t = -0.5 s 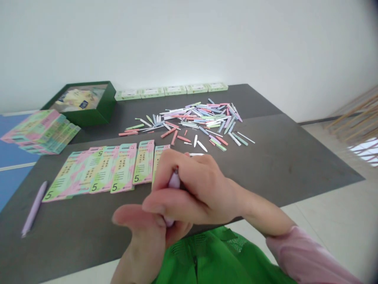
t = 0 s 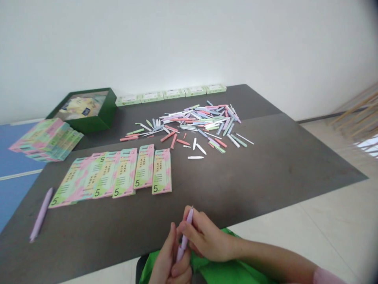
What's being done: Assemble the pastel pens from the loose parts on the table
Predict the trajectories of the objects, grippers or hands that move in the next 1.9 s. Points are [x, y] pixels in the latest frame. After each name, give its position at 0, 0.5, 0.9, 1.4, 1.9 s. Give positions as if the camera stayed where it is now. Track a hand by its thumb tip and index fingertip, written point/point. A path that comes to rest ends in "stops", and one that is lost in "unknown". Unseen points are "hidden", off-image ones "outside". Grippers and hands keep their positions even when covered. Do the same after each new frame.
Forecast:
lilac pen: [185, 234] [175, 245] [166, 191] [166, 164] [156, 147]
left hand: [174, 225]/[176, 271] [159, 233]/[164, 221] [155, 167]/[170, 170] [168, 146]/[166, 168] [154, 144]/[167, 161]
right hand: [179, 226]/[185, 232] [154, 267]/[171, 251] [154, 181]/[162, 188] [160, 145]/[165, 156] [171, 118]/[160, 118]

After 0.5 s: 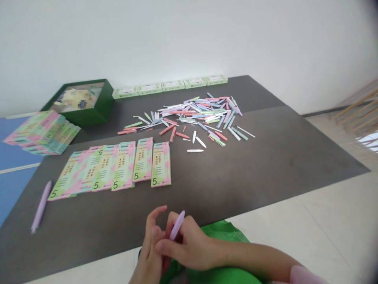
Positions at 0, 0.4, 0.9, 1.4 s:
lilac pen: [174, 234] [164, 181] [164, 155] [151, 134]
left hand: [157, 222]/[163, 211] [152, 158]/[168, 161] [166, 136]/[164, 158] [149, 130]/[164, 148]
right hand: [152, 254]/[169, 240] [151, 172]/[160, 179] [158, 135]/[163, 147] [166, 99]/[156, 102]

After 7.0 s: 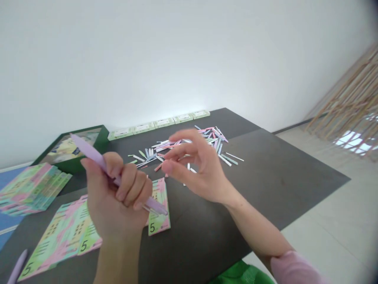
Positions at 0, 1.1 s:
lilac pen: [120, 177] [144, 190]
left hand: [83, 159]/[118, 181] [107, 179]/[125, 182]
right hand: [156, 182]/[166, 167] [165, 217]/[170, 204]

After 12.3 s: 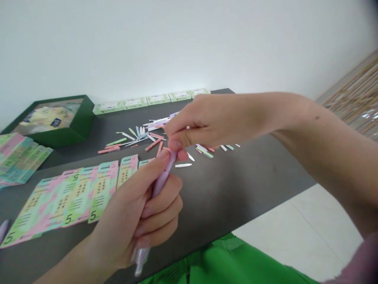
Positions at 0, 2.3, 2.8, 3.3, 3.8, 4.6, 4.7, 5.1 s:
lilac pen: [156, 197] [149, 158] [151, 169] [156, 178] [164, 184] [159, 211] [160, 207] [159, 198]
left hand: [174, 154]/[184, 167] [142, 162]/[149, 173] [162, 180]/[156, 140] [171, 194]/[170, 163] [169, 191]/[163, 162] [171, 204]/[167, 176] [169, 207]/[169, 194] [158, 199]/[157, 214]
right hand: [176, 138]/[181, 159] [178, 136]/[165, 123] [167, 164]/[178, 164] [174, 170]/[169, 168] [175, 179]/[184, 191] [162, 222]/[190, 223] [162, 212]/[189, 216] [164, 190]/[186, 191]

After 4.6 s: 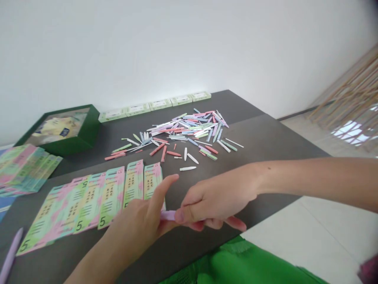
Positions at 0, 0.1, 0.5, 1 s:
lilac pen: [168, 215] [169, 211] [167, 202] [152, 195]
left hand: [178, 208]/[173, 180] [177, 211]/[176, 198] [167, 204]/[166, 218] [131, 199]/[163, 200]
right hand: [172, 226]/[199, 227] [171, 217]/[198, 220] [173, 195]/[194, 195] [148, 196]/[160, 189]

